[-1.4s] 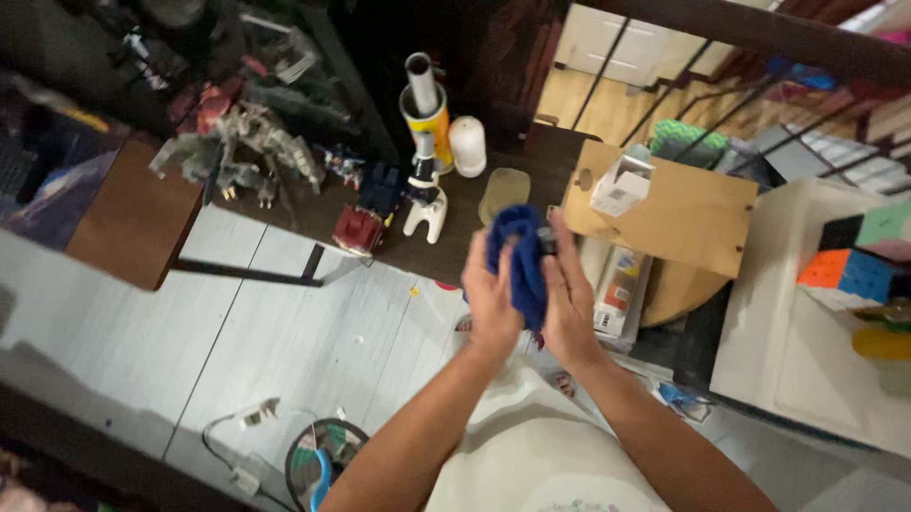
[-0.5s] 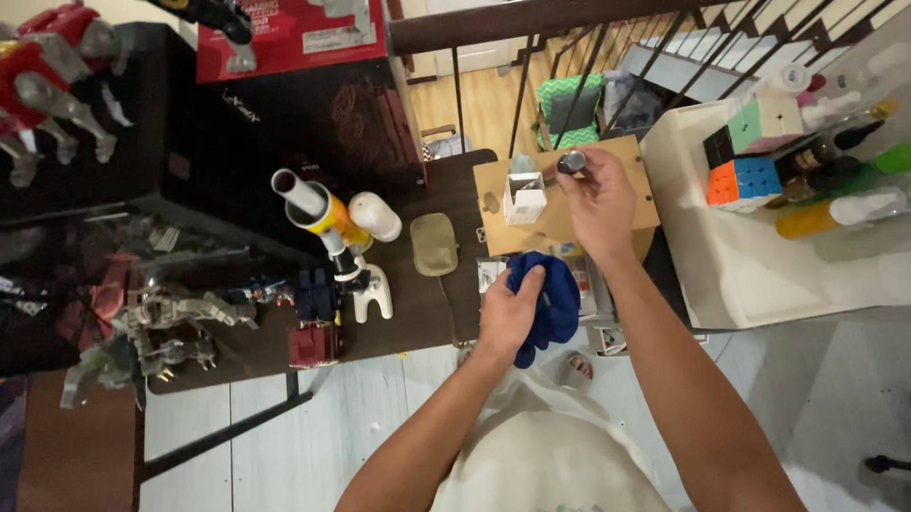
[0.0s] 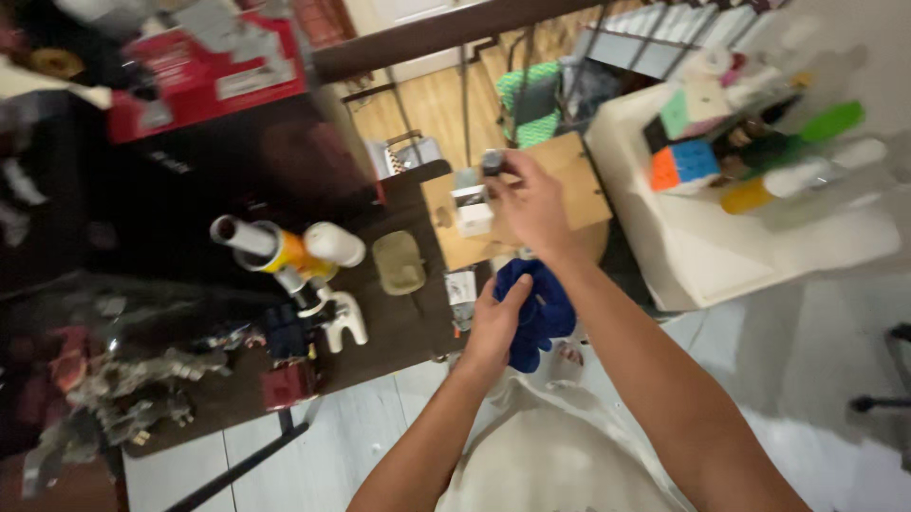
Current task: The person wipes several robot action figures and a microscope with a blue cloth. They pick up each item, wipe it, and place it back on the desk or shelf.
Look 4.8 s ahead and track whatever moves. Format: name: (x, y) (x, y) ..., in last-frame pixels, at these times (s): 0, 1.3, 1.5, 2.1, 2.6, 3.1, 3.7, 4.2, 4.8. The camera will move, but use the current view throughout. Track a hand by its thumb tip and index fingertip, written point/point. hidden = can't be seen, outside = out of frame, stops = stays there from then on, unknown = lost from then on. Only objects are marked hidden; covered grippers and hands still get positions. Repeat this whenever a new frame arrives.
blue cloth: (538, 309) (621, 273) (560, 267) (537, 269) (538, 315) (549, 303) (584, 300) (638, 228) (606, 265)
white plastic container: hidden (722, 316) (659, 307) (576, 275) (530, 173) (461, 204) stops
frosted glass perfume bottle: (840, 206) (840, 206) (840, 206) (840, 206) (840, 206) (840, 206) (809, 217) (610, 319) (625, 213)
left hand: (526, 276)/(526, 278) (624, 255)/(622, 243) (563, 241)/(600, 238) (543, 249)/(573, 249) (537, 270)/(556, 290) (555, 283)/(566, 281) (576, 279)/(595, 268) (626, 227)/(609, 214) (586, 267)/(581, 252)
right hand: (490, 181)/(495, 153) (611, 351)/(678, 270) (588, 328)/(636, 249) (543, 294)/(594, 264) (532, 190)/(580, 167) (618, 209)/(707, 195) (741, 234)/(830, 211) (658, 285)/(647, 257) (650, 242)/(629, 214)

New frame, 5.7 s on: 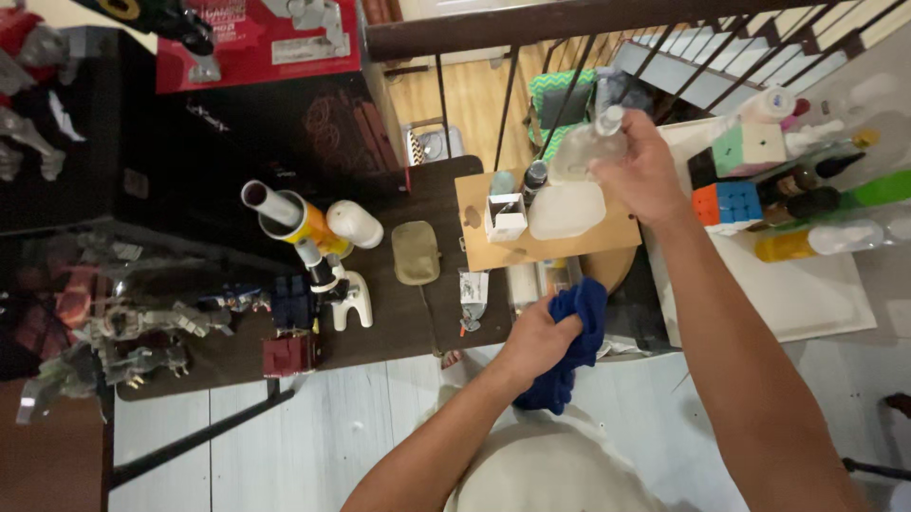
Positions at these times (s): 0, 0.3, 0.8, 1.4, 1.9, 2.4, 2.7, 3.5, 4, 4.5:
blue cloth: (572, 338) (579, 329) (586, 328) (616, 303) (605, 267) (405, 384) (353, 394) (350, 368) (401, 352) (614, 376)
frosted glass perfume bottle: (588, 149) (566, 151) (507, 175) stops
yellow spray bottle with white cap: (809, 243) (809, 243) (809, 243) (723, 248) (616, 255) (308, 357) (265, 360) (297, 288) (249, 289) (249, 289)
left hand: (580, 319)/(582, 312) (588, 312)/(587, 313) (577, 291)/(583, 290) (594, 301)/(598, 286) (596, 290)/(582, 253) (354, 346)/(363, 325) (305, 352)/(318, 340) (322, 349)/(336, 345) (388, 326)/(409, 322) (626, 298)/(611, 254)
right hand: (594, 163)/(602, 123) (578, 170)/(578, 133) (606, 225)/(640, 162) (670, 262)/(716, 259) (610, 323)/(605, 287) (367, 369)/(361, 334) (310, 373)/(301, 324) (325, 298)/(323, 272) (389, 341)/(403, 300) (621, 377)/(646, 354)

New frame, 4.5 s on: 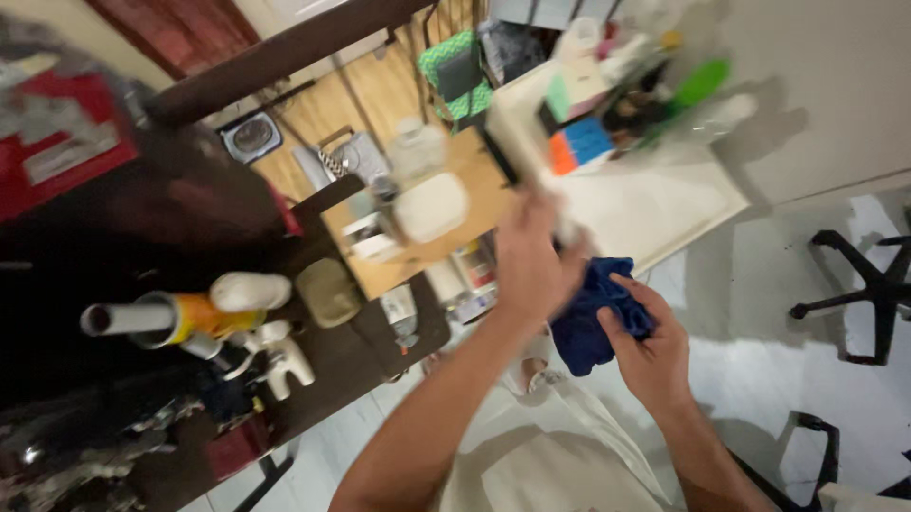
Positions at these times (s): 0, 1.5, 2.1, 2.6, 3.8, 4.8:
blue cloth: (598, 313) (345, 333) (305, 361) (334, 368) (425, 321) (549, 260)
blue and orange puzzle cube: (579, 146) (321, 367) (278, 384) (301, 382) (266, 341) (266, 341)
small glass bottle with black cap: (610, 142) (610, 142) (610, 142) (610, 142) (610, 142) (452, 291)
left hand: (586, 234)/(559, 195) (335, 390)/(287, 359) (304, 400)/(251, 383) (294, 416)/(243, 390) (345, 341)/(308, 334) (563, 307)/(542, 291)
right hand: (604, 312)/(621, 282) (340, 362)/(336, 327) (295, 407)/(294, 346) (329, 334)/(315, 353) (454, 309)/(449, 294) (548, 238)/(565, 201)

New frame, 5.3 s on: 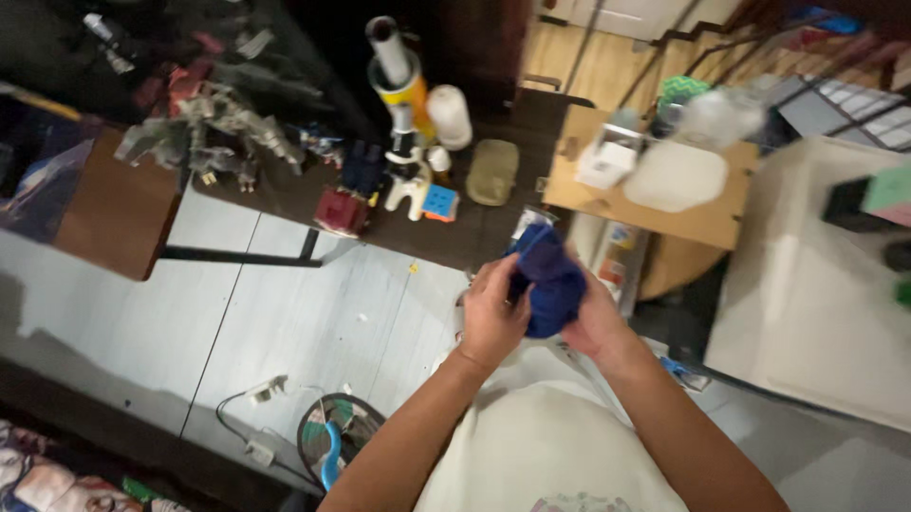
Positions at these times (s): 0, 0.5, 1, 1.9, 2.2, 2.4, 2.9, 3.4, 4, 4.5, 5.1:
blue cloth: (548, 282) (486, 259) (483, 262) (502, 241) (508, 246) (508, 247) (606, 322) (780, 453) (779, 361) (531, 279) (437, 224)
small glass bottle with black cap: (515, 289) (393, 247) (411, 212) (431, 217) (478, 209) (493, 179) (454, 176) stops
clear plastic bottle with white cap: outside outside outside outside outside outside outside outside (673, 265) (489, 232) (367, 213)
left hand: (529, 286)/(517, 255) (406, 243)/(392, 231) (414, 214)/(398, 199) (438, 230)/(420, 232) (482, 227)/(464, 216) (494, 197)/(476, 184) (623, 229)/(626, 215) outside (735, 376)/(779, 356) (493, 241)/(478, 212) (373, 210)/(350, 201)
right hand: (574, 251)/(542, 253) (489, 243)/(501, 230) (486, 246)/(506, 235) (505, 231)/(516, 204) (516, 234)/(520, 213) (518, 235)/(532, 216) (622, 312)/(634, 290) (814, 480)/(852, 470) (797, 364)/(811, 349) (518, 305)/(520, 266) (436, 249)/(445, 225)

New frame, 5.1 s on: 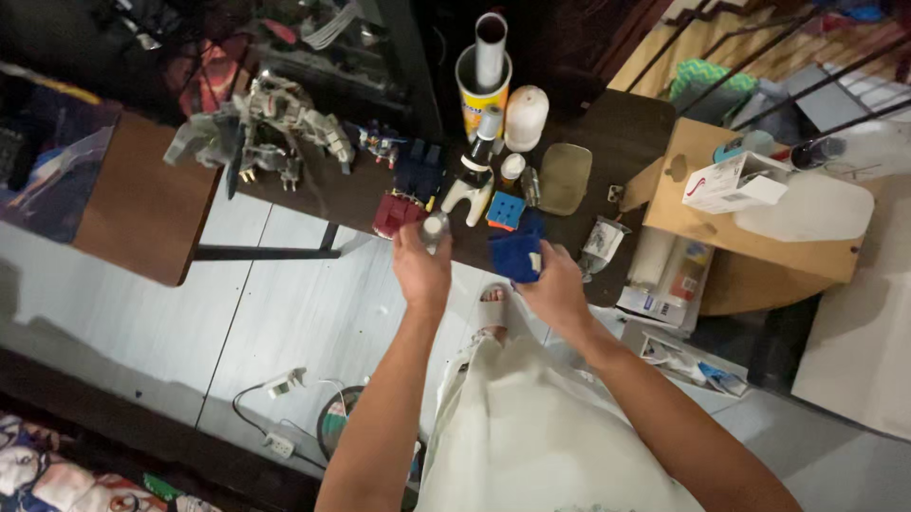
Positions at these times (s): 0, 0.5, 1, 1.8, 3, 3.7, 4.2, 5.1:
blue cloth: (518, 250) (523, 257) (828, 360) outside (562, 283) (599, 288) (555, 289) (827, 374)
pastel puzzle cube: hidden hidden hidden outside (478, 242) (451, 231) (461, 228) (464, 235)
left hand: (447, 233)/(421, 224) (447, 232)/(401, 210) (784, 303)/(792, 279) outside (493, 258)/(459, 240) (472, 238)/(425, 220) (478, 233)/(449, 218) (760, 323)/(782, 305)
right hand: (516, 278)/(527, 252) (541, 280)/(540, 241) (824, 368)/(865, 349) outside (555, 300)/(574, 266) (584, 299)/(605, 266) (544, 305)/(560, 272) (799, 386)/(839, 372)

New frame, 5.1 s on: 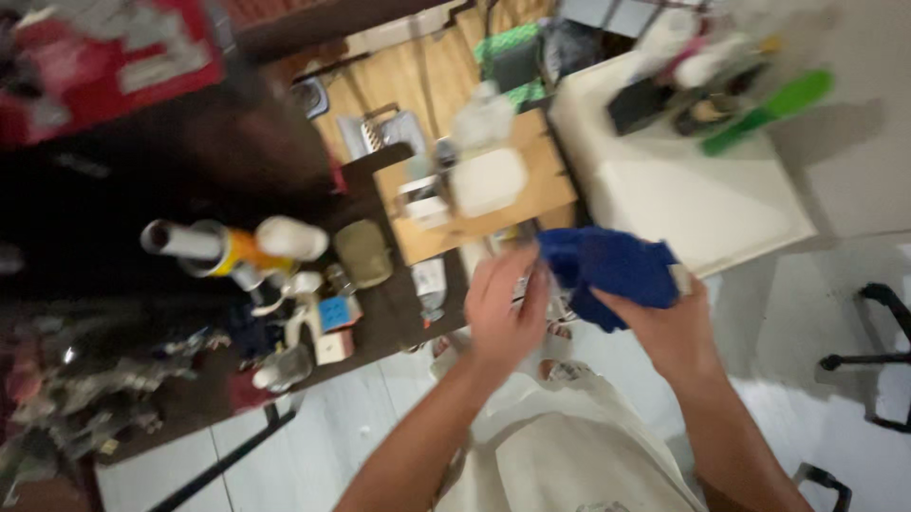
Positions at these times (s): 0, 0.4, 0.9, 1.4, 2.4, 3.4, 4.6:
blue cloth: (609, 270) (681, 284) (574, 250) (428, 315) (443, 324) (781, 272) (393, 313)
black cube: (636, 107) (586, 130) (534, 271) (401, 359) (304, 360) stops
green plastic bottle: (769, 111) (769, 111) (769, 111) (769, 111) (769, 111) (710, 223) (366, 369)
left hand: (535, 274)/(529, 256) (595, 152)/(573, 106) (549, 296)/(521, 249) (422, 366)/(375, 346) (364, 356)/(319, 350) (708, 264)/(716, 201) (361, 389)/(329, 378)
right hand: (599, 294)/(617, 262) (671, 289)/(678, 268) (563, 223)/(561, 197) (416, 319)/(418, 296) (442, 344)/(449, 323) (747, 300)/(792, 241) (372, 315)/(375, 304)

